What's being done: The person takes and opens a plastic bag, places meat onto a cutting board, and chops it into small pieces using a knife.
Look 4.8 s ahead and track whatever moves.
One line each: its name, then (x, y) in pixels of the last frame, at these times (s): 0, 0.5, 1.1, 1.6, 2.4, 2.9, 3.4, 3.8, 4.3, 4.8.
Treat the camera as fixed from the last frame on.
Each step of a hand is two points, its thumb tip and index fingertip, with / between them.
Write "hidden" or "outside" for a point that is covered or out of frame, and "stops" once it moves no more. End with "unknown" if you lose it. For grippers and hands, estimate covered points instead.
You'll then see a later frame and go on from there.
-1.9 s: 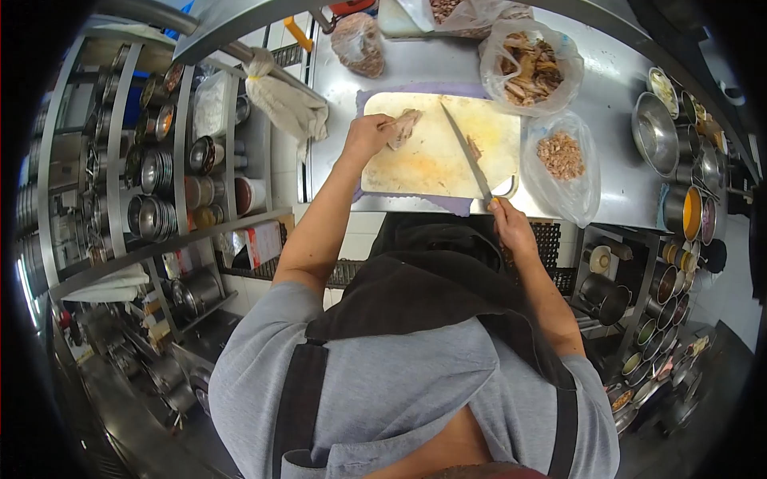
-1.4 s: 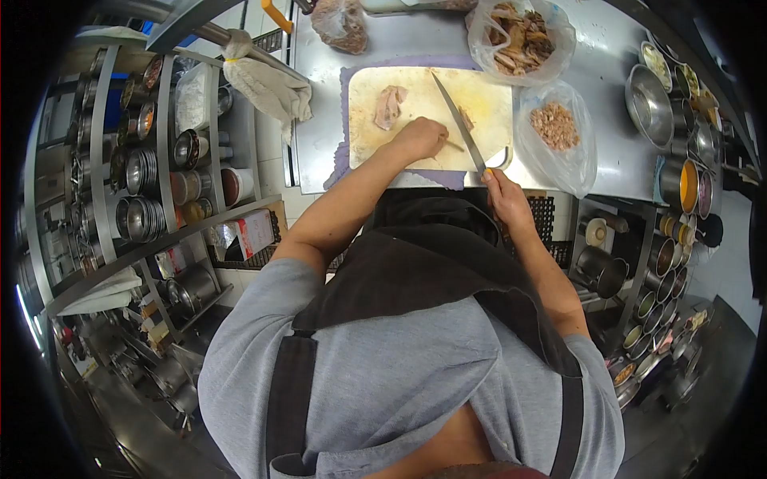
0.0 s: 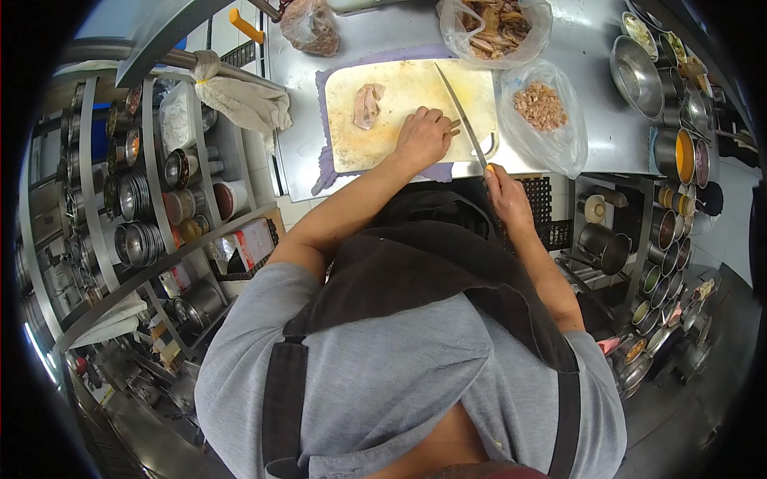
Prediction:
long knife with yellow handle: (466, 123) (448, 113) (452, 119) (447, 101) (443, 104) (434, 112) (442, 120) (423, 104) (434, 128) (432, 113)
left hand: (449, 132)/(447, 123) (449, 128)/(452, 124) (446, 130)/(446, 125) (442, 134)/(441, 128) (442, 137)/(442, 128) (437, 135)/(438, 129) (435, 139)/(433, 131) (434, 138)/(435, 131) (431, 140)/(430, 133) (431, 143)/(428, 135)
right hand: (489, 169)/(489, 167) (477, 153)/(478, 152) (480, 160)/(481, 156) (473, 142)/(473, 139) (467, 143)/(469, 138) (461, 149)/(463, 146) (473, 162)/(475, 159) (449, 137)/(452, 135) (468, 167)/(470, 163) (460, 149)/(461, 145)

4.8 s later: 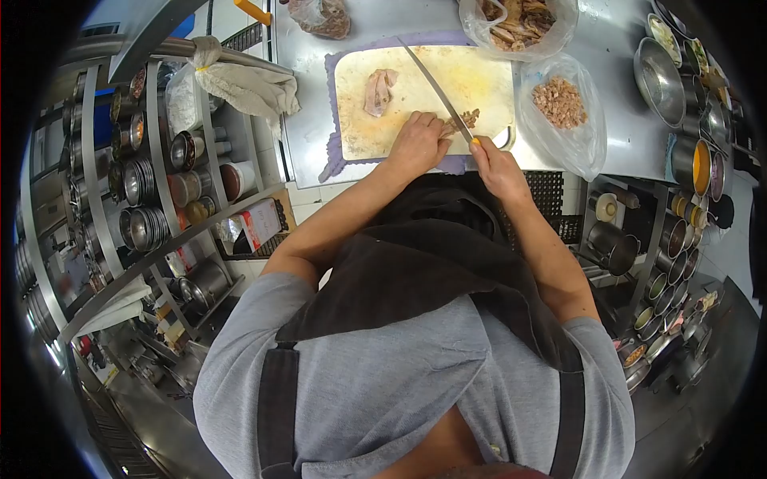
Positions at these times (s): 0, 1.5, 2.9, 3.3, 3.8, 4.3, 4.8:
long knife with yellow handle: (447, 103) (433, 115) (466, 115) (458, 113) (442, 121) (454, 107) (457, 104)
brown cooked meat strips: (459, 122) (455, 124) (468, 109) stops
pale slab of cooked meat: (380, 92) (380, 92) (410, 103) (412, 110) (417, 108) (410, 111) (440, 106)
left hand: (444, 134)/(442, 126) (432, 135)/(433, 129) (391, 104)/(398, 90) (388, 112)/(394, 93) (399, 110)/(397, 100) (364, 89)/(357, 90) (439, 116)/(440, 110)
right hand: (475, 143)/(476, 138) (463, 155)/(466, 151) (493, 164)/(499, 160) (488, 163)/(491, 160) (473, 165)/(477, 160) (482, 156)/(484, 153) (486, 152)/(489, 151)

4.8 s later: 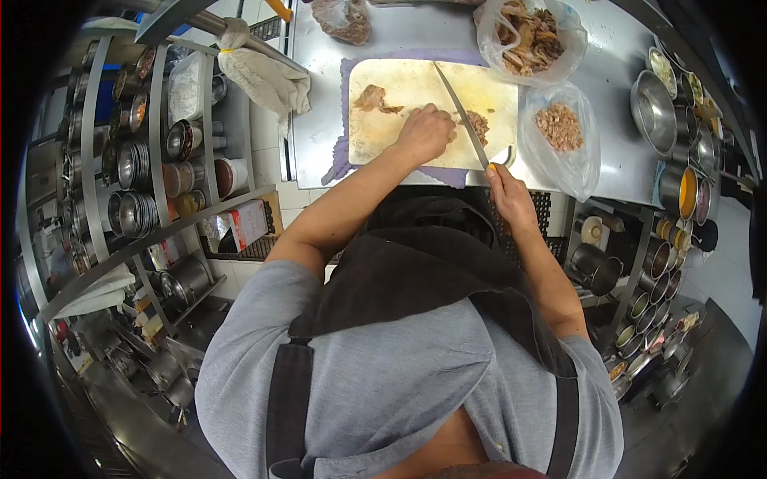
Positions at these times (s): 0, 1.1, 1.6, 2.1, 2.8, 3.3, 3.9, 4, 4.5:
long knife with yellow handle: (466, 121) (440, 112) (440, 123) (433, 119) (428, 119) (431, 125) (428, 117) (426, 123) (424, 114)
pale slab of cooked meat: (448, 121) (433, 138) stops
left hand: (447, 130)/(448, 125) (420, 127)/(419, 121) (422, 134)/(423, 121) (428, 138)/(431, 128) (418, 130)/(417, 123) stops
right hand: (490, 168)/(491, 168) (465, 153)/(466, 148) (469, 167)/(470, 163) (458, 160)/(460, 159) (454, 156)/(458, 152) (460, 165)/(462, 163) (458, 160)/(461, 156) (458, 166)/(462, 164) (448, 153)/(452, 148)

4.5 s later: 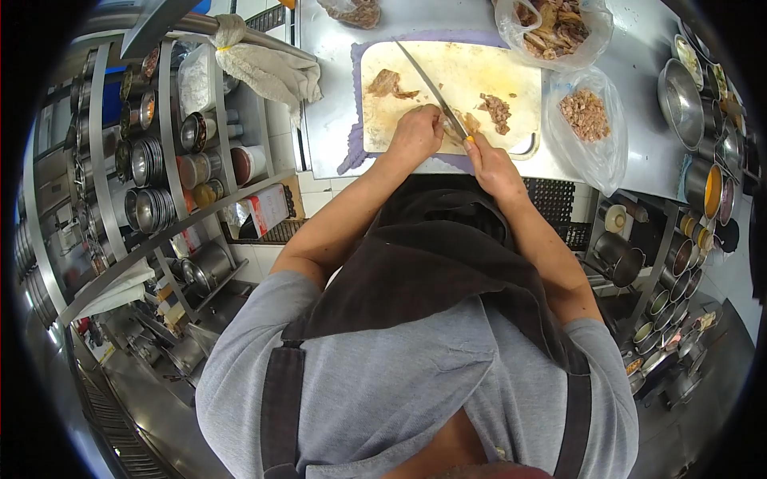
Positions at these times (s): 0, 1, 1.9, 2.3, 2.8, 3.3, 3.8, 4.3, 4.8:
long knife with yellow handle: (441, 101) (439, 108) (496, 113) (489, 113) (483, 115) (476, 92) (474, 104) (476, 110) (470, 94)
pale slab of cooked meat: (457, 127) (460, 126) (476, 113) (478, 114) (477, 117) (478, 116) (476, 116) (472, 117) (468, 120)
left hand: (438, 121)/(436, 112) (438, 121)/(438, 117) (469, 123)/(474, 108) (471, 118)/(472, 103) (470, 116)/(470, 108) (471, 116)/(470, 108) (467, 115)/(467, 109) (464, 117)/(463, 110) (459, 122)/(461, 114)
right hand: (468, 142)/(472, 136) (466, 148)/(470, 147) (515, 166)/(515, 165) (513, 164)/(513, 160) (507, 166)/(510, 163) (496, 133)/(499, 134) (493, 146)/(496, 144) (500, 158)/(502, 158) (491, 139)/(495, 140)

